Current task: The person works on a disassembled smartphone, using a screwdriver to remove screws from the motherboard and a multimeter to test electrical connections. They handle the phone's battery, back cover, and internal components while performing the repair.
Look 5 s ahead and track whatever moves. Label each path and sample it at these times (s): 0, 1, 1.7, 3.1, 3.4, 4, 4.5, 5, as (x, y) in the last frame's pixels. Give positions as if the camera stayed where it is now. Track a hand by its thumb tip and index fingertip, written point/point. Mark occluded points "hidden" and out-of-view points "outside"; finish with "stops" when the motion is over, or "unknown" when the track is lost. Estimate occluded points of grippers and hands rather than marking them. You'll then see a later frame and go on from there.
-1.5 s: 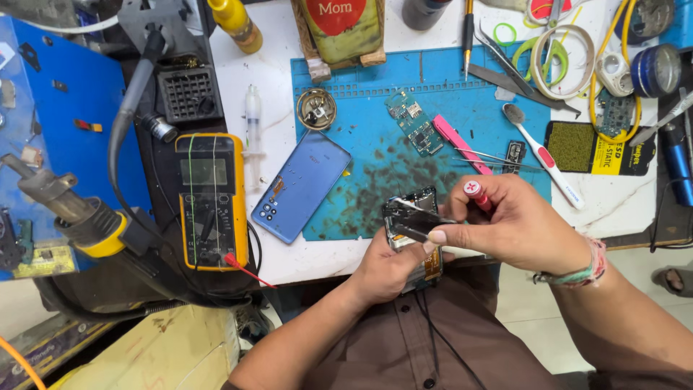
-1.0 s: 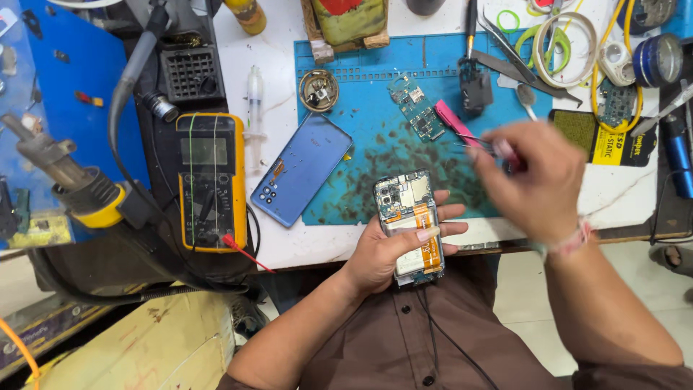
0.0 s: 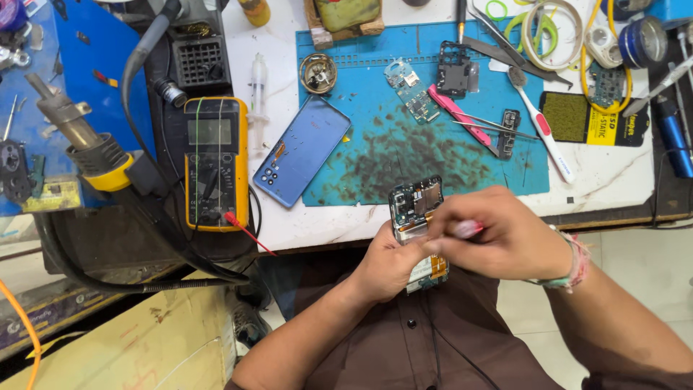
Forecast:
opened smartphone: (420, 231) (425, 238) (406, 207) (402, 191) (415, 197) stops
red precision screwdriver: (468, 229) (459, 193) (435, 256) (479, 251) (492, 249) stops
left hand: (439, 241)/(452, 223) (441, 253)/(454, 220) (426, 213)/(418, 165) (385, 159)/(410, 143) (403, 171)/(425, 159) (364, 186)/(421, 183) (418, 232)/(428, 207) (414, 231)/(429, 212)
right hand: (442, 243)/(439, 230) (437, 221)/(440, 163) (441, 251)/(414, 206) (441, 231)/(450, 204) (443, 224)/(454, 202) (440, 222)/(454, 201) (439, 228)/(455, 202) (439, 231)/(454, 201)

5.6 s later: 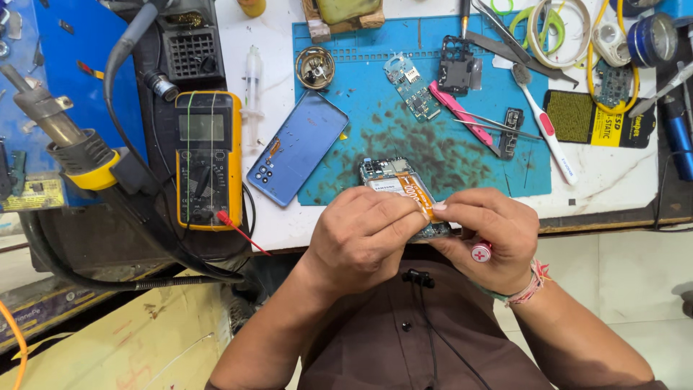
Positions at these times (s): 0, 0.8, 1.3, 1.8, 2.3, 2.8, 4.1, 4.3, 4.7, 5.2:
opened smartphone: (408, 195) (412, 199) (411, 196) (411, 187) (408, 187) (405, 175) (431, 195) (415, 193) (400, 188) (397, 189)
red precision screwdriver: (482, 251) (490, 256) (526, 84) (505, 56) stops
white charging cable: hidden hidden hidden outside outside (672, 272) (656, 299) (600, 276) (573, 267) (563, 271)
left hand: (402, 227)/(425, 212) (417, 232)/(427, 215) (422, 208)/(426, 189) (423, 192)/(422, 177) (423, 192)/(420, 179) (420, 179)/(418, 164) (439, 198)/(455, 186) (426, 212)/(453, 191) (416, 213)/(444, 186) (425, 209)/(445, 189)
right hand: (429, 236)/(442, 207) (433, 235)/(445, 209) (489, 120)/(543, 74) (521, 253)/(521, 252) (681, 218)/outside (640, 265)/(637, 270) (574, 270)/(542, 265) (492, 241)/(503, 228) (470, 240)/(483, 221) (466, 241)/(479, 223)

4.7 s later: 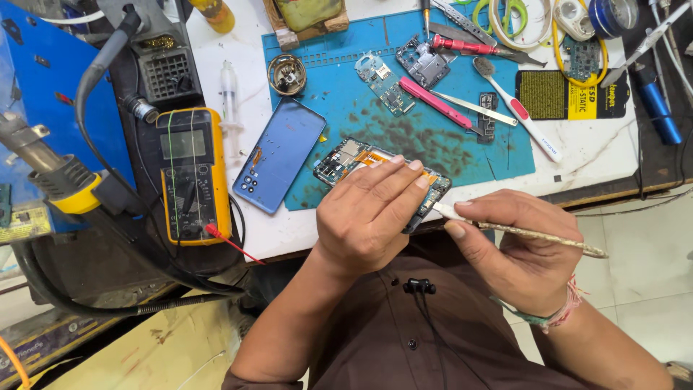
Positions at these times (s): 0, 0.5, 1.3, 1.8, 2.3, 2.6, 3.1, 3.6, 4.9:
opened smartphone: (382, 182) (379, 183) (403, 188) (404, 159) (398, 155) (400, 154) (399, 160) (420, 155) (417, 157)
white charging cable: (531, 234) (522, 239) (500, 130) (485, 61) (462, 47) (471, 42) (467, 45) (512, 47) (528, 152)
left hand: (401, 205)/(423, 176) (409, 200)/(424, 178) (425, 180)/(420, 167) (390, 116)/(414, 122) (354, 117)/(418, 109) (355, 117)/(419, 111) (355, 123)/(416, 116) (377, 171)/(400, 143) (373, 168)/(379, 159)
right hand: (456, 226)/(465, 206) (452, 227)/(462, 207) (420, 219)/(420, 173) (406, 195)/(393, 184) (404, 191)/(395, 192) (405, 192)/(396, 188) (405, 197)/(396, 195) (414, 193)/(402, 181) (467, 151)/(458, 140)

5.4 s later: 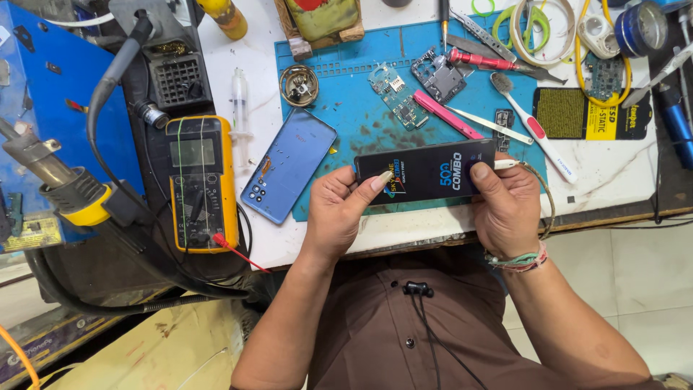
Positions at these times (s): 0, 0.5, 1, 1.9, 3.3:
opened smartphone: (426, 172) (424, 171) (433, 161) (381, 199) (380, 171)
white charging cable: (544, 185) (544, 186) (547, 189) (507, 234) hidden
left hand: (381, 181)/(388, 171) (381, 183)/(387, 174) (349, 174)/(372, 151) (395, 189)/(397, 148) (397, 209)/(380, 166)
right hand: (479, 168)/(471, 155) (479, 166)/(471, 154) (491, 162)/(481, 150) (445, 302)/(453, 282) (398, 184)/(400, 174)

